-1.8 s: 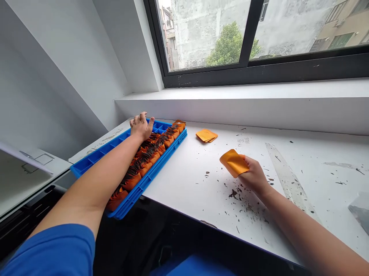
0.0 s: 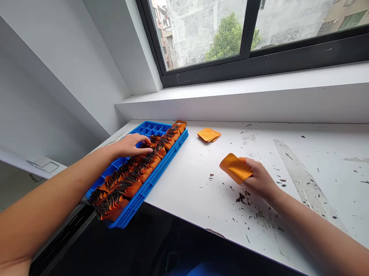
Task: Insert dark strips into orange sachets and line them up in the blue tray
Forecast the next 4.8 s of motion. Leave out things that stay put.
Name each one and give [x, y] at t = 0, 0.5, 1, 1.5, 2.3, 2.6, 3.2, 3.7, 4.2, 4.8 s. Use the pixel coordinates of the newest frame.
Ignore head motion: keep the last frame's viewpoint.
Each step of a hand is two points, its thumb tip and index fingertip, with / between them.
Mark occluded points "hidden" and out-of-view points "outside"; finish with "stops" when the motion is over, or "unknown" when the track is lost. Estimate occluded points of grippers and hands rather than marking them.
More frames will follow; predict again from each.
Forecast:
orange sachet: [236, 169] [234, 170] [235, 170] [235, 171] [236, 171] [233, 172] [233, 168] [235, 164] [239, 161] [240, 160]
left hand: [152, 149]/[150, 145] [144, 148]/[145, 147] [145, 147]/[146, 149] [145, 146]/[146, 149] [147, 146]/[147, 150] [147, 147]/[149, 150] [146, 146]/[149, 147] [211, 145]/[214, 141] [229, 166]/[242, 153] [239, 161]/[240, 157]
right hand: [239, 175]/[234, 171] [238, 177]/[233, 173] [234, 175]/[232, 172] [237, 176]/[233, 172] [239, 177]/[234, 173] [237, 178]/[235, 176] [238, 175]/[236, 173] [240, 172]/[236, 169] [238, 165]/[244, 171] [238, 160]/[239, 160]

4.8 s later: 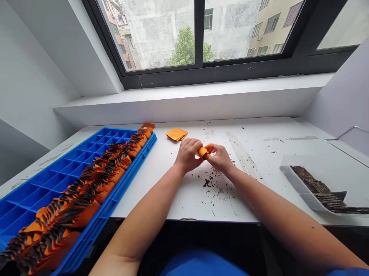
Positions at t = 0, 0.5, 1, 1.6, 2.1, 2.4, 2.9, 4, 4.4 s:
orange sachet: [203, 153] [203, 152] [197, 149] [200, 150] [201, 149] [201, 150] [197, 147] [192, 146] [194, 146]
left hand: [203, 154]/[202, 150] [203, 155]/[205, 152] [204, 152]/[199, 148] [200, 152]/[201, 148] [203, 152]/[203, 149] [205, 151]/[202, 151] [202, 147]/[200, 145] stops
right hand: [201, 153]/[203, 153] [205, 153]/[213, 156] [199, 149]/[204, 153] [204, 151]/[206, 154] [206, 149]/[208, 153] [205, 149]/[207, 152] [202, 144]/[205, 150] [230, 130]/[229, 130] [298, 167]/[295, 161]

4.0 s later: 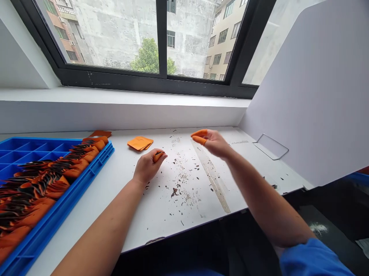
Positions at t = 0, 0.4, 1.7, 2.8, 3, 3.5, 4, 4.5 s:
orange sachet: [158, 156] [160, 156] [162, 157] [161, 152] [163, 154] [162, 154] [165, 156] [167, 157]
dark strip: hidden hidden [251, 170] [170, 151] [171, 154] [170, 156] stops
left hand: [166, 155]/[164, 155] [167, 155]/[165, 155] [170, 157]/[167, 156] [172, 160]/[163, 150] [173, 159]/[164, 148] [169, 160]/[165, 142] [168, 161]/[166, 143] [169, 165]/[171, 149]
right hand: [194, 139]/[193, 139] [241, 165]/[239, 160] [250, 169]/[254, 164] [172, 153]/[178, 154] [173, 154]/[179, 156] [171, 159]/[176, 159] [172, 160]/[175, 159] [171, 159]/[171, 159]

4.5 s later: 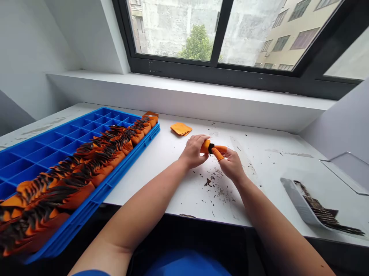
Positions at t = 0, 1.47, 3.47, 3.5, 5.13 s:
orange sachet: [206, 146] [218, 149] [120, 125] stops
dark strip: [211, 148] [218, 144] hidden hidden hidden
left hand: [206, 154]/[212, 139] [217, 147]/[213, 146] [118, 124]/[126, 126] [120, 125]/[127, 126] [129, 127]/[126, 133]

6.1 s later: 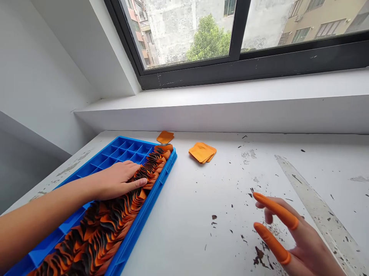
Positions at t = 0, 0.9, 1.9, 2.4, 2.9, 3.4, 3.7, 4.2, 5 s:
orange sachet: [202, 152] [202, 152] [203, 149] [203, 150] [203, 151] [207, 153] [217, 148] [251, 175] [250, 182]
left hand: [148, 179]/[147, 176] [215, 169]/[205, 143] [206, 159]/[197, 135] unknown
right hand: [262, 223]/[254, 196] [260, 220]/[251, 199] [266, 214]/[257, 195] [258, 209]/[250, 188] [251, 212]/[246, 190] [254, 211]/[249, 193] [257, 208]/[253, 191] [265, 196]/[255, 185] [262, 198]/[256, 195]

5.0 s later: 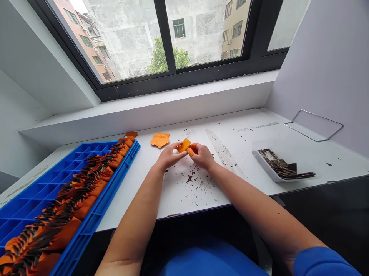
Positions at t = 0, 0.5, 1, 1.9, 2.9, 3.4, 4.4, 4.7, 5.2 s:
left hand: [187, 152]/[183, 143] [188, 152]/[187, 143] [185, 147]/[185, 146] [185, 146]/[184, 139] [194, 154]/[190, 146] [189, 154]/[184, 148] [193, 154]/[191, 151] [194, 152]/[188, 147] [195, 152]/[187, 142]
right hand: [188, 150]/[187, 150] [188, 145]/[186, 148] [188, 147]/[188, 145] [188, 143]/[192, 145] [184, 149]/[192, 154] [182, 149]/[187, 149] [190, 151]/[192, 149] [217, 136]/[218, 135] [267, 157]/[266, 151]

